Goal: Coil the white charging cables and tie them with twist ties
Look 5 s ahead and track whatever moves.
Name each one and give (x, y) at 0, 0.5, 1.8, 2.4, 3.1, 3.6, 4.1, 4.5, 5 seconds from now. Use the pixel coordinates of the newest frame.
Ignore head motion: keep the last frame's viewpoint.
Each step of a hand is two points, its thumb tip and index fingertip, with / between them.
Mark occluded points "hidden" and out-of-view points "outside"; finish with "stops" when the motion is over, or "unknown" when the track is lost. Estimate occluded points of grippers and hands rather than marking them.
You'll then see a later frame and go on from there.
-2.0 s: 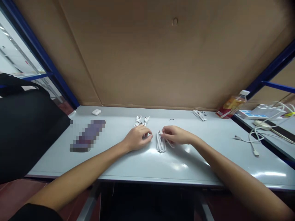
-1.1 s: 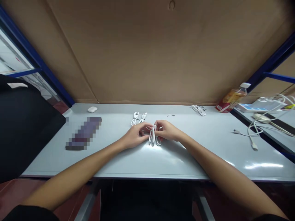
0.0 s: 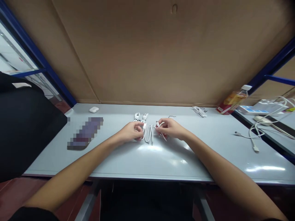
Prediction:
white charging cable: (151, 133) (152, 136) (160, 136) (159, 132) (152, 132) (150, 133) (152, 135) (151, 134) (151, 132)
left hand: (144, 136)/(146, 127) (151, 131)/(151, 132) (132, 120)/(134, 123) (145, 127)/(144, 123) (150, 134)/(150, 138) (151, 130)/(151, 128) (153, 138)/(150, 137) (151, 136)/(147, 140) (152, 136)/(151, 139)
right hand: (154, 130)/(159, 129) (152, 132)/(154, 132) (177, 124)/(172, 118) (167, 132)/(167, 128) (154, 130)/(155, 127) (155, 133)/(154, 131) (152, 136)/(156, 136) (153, 138)/(155, 138) (149, 131)/(157, 137)

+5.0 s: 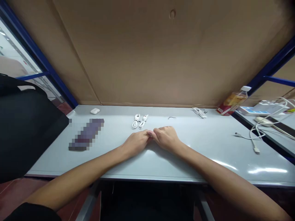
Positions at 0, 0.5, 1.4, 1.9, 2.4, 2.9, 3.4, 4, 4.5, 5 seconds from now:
white charging cable: (151, 133) (151, 132) (145, 127) (148, 128) (146, 124) (149, 126) (150, 127) (151, 128) (147, 124) (149, 125)
black twist tie: (172, 117) (172, 117) hidden hidden hidden (147, 131) hidden hidden hidden hidden
left hand: (151, 137)/(150, 140) (148, 135)/(145, 137) (147, 129)/(143, 134) (148, 130)/(145, 135) unknown
right hand: (149, 132)/(156, 138) (169, 115)/(170, 120) (151, 123)/(153, 128) (150, 126)/(149, 129) (147, 128)/(148, 129) (149, 129)/(150, 126) (149, 129)/(150, 127) (150, 127)/(149, 125) (148, 130)/(153, 121) (152, 129)/(151, 134)

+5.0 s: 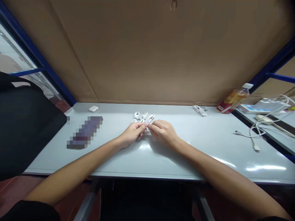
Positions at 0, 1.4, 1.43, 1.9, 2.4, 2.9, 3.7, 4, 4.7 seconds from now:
white charging cable: (148, 123) (150, 123) (150, 123) (150, 125) (149, 127) (148, 132) (151, 126) (151, 125) (148, 118)
black twist tie: hidden hidden hidden (150, 127) (150, 128) (151, 128) (152, 127) (154, 125) (148, 119)
left hand: (148, 123)/(144, 133) (150, 124)/(149, 130) (150, 124)/(150, 130) (150, 126)/(148, 127) (148, 125)/(148, 127) (147, 124)/(144, 135) (149, 135)/(148, 131) (150, 136)/(153, 131) (149, 133)/(149, 123)
right hand: (152, 127)/(151, 132) (149, 129)/(149, 133) (149, 129)/(150, 133) (153, 128)/(155, 135) (153, 129)/(155, 136) (150, 133)/(155, 140) (156, 129)/(157, 133) (156, 127)/(154, 129) (154, 127)/(151, 129)

